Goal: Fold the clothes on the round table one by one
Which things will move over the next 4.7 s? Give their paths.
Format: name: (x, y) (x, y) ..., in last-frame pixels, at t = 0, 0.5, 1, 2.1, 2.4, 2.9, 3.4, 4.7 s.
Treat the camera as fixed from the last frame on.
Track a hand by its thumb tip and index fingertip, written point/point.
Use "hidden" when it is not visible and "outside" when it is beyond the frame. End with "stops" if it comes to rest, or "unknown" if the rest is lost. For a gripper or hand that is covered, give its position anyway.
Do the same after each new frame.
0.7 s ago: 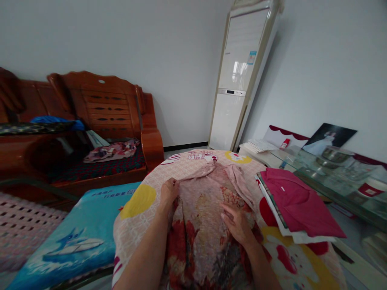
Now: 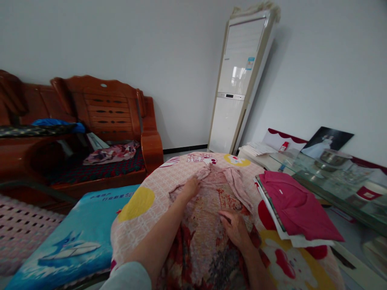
pink and red floral shirt: (212, 224) (210, 223) (207, 221) (215, 217) (215, 215) (217, 208) (214, 213) (204, 217)
left hand: (198, 185)/(201, 184) (190, 178)/(191, 169) (194, 192)/(193, 182) (172, 191)/(173, 188) (173, 193)/(174, 190) (175, 189)/(175, 191) (179, 181)/(184, 175) (197, 190)/(197, 183)
right hand: (222, 217)/(217, 213) (222, 217)/(217, 213) (231, 208)/(226, 200) (188, 258)/(184, 256) (181, 263)/(178, 267) (198, 233)/(202, 240) (184, 252)/(186, 262) (208, 239)/(203, 242)

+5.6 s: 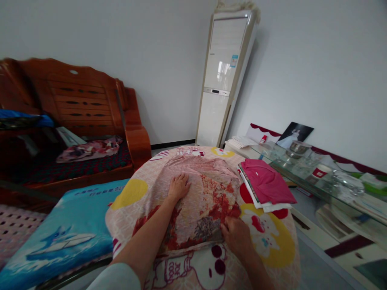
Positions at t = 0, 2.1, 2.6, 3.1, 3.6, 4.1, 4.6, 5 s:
left hand: (189, 183)/(189, 176) (220, 207)/(224, 197) (220, 208)/(223, 196) (220, 208)/(224, 196) (220, 208)/(224, 196) (219, 205)/(223, 196) (169, 168)/(166, 165) (172, 164)/(172, 166)
right hand: (224, 225)/(225, 230) (245, 199)/(244, 202) (233, 178)/(230, 179) unknown

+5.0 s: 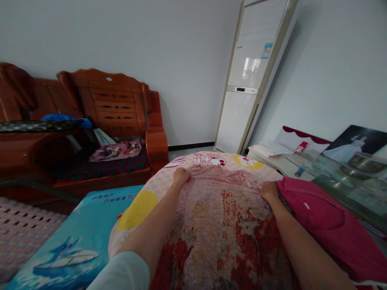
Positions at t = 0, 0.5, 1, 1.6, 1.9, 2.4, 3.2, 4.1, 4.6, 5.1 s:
pink and red floral shirt: (221, 224) (219, 225) (217, 227) (222, 235) (222, 237) (218, 243) (222, 249) (240, 241) (245, 245) (244, 241)
left hand: (188, 174)/(189, 175) (179, 167)/(181, 165) (184, 177)/(184, 165) (188, 198)/(187, 188) (179, 202)/(180, 194) (157, 213)/(156, 215) (156, 265)/(155, 253) (194, 197)/(192, 189) (199, 176)/(202, 175) (207, 197)/(212, 187)
right hand: (261, 188)/(259, 188) (256, 177)/(255, 177) (253, 190)/(248, 180) (273, 229)/(267, 212) (276, 237)/(271, 223) (225, 265)/(219, 260) (216, 267)/(213, 271) (222, 272)/(214, 253) outside/(211, 271) outside/(224, 273)

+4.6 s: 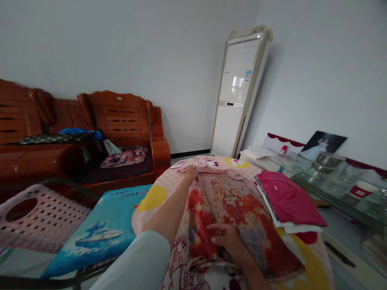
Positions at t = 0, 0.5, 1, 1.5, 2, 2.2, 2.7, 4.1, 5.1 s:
left hand: (197, 172)/(200, 171) (204, 187)/(208, 180) (200, 199)/(200, 190) (198, 196)/(198, 190) (194, 195)/(194, 194) (197, 203)/(193, 207) (195, 210)/(193, 218) (193, 187)/(192, 186) (223, 215)/(221, 201)
right hand: (212, 240)/(208, 229) (222, 242)/(217, 232) (217, 240)/(214, 230) (217, 240)/(212, 233) (219, 239)/(213, 234) (218, 237)/(213, 234) (222, 229)/(217, 230) (219, 233)/(215, 232) (273, 232)/(278, 235)

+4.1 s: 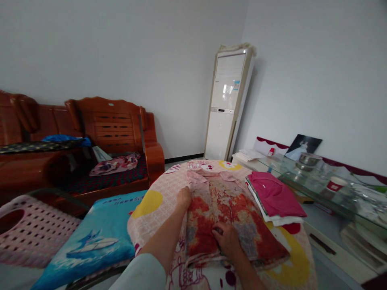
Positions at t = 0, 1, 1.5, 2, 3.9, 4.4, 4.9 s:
pink and red floral shirt: (225, 212) (224, 214) (225, 214) (225, 214) (214, 211) (217, 212) (216, 214)
left hand: (188, 190)/(188, 190) (218, 215)/(216, 202) (218, 215)/(216, 202) (218, 215)/(216, 202) (231, 188)/(235, 185) unknown
right hand: (215, 232)/(211, 231) (263, 227)/(268, 230) (263, 225)/(265, 229) unknown

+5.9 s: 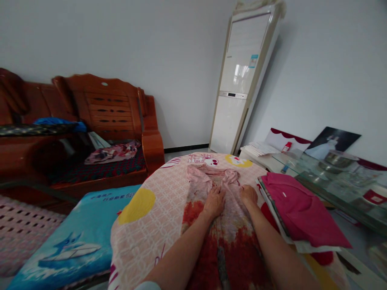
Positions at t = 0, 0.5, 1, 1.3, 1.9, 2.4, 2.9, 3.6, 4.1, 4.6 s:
pink and red floral shirt: (220, 222) (219, 221) (219, 224) (221, 225) (220, 228) (221, 226) (221, 227) (218, 231) (220, 229) (219, 225)
left hand: (225, 199)/(226, 191) (226, 200)/(226, 192) (226, 199)/(226, 192) (225, 200)/(227, 192) (205, 200)/(208, 196) (215, 193)/(213, 190) (210, 205)/(212, 194) outside/(218, 282) outside/(216, 289) (197, 288)/(216, 289)
right hand: (241, 187)/(242, 191) (241, 186)/(241, 186) (236, 199)/(237, 192) (242, 217)/(243, 207) (216, 278)/(214, 270) (220, 286)/outside (216, 284)/(217, 289) (241, 261)/(237, 263) outside outside/(248, 286)

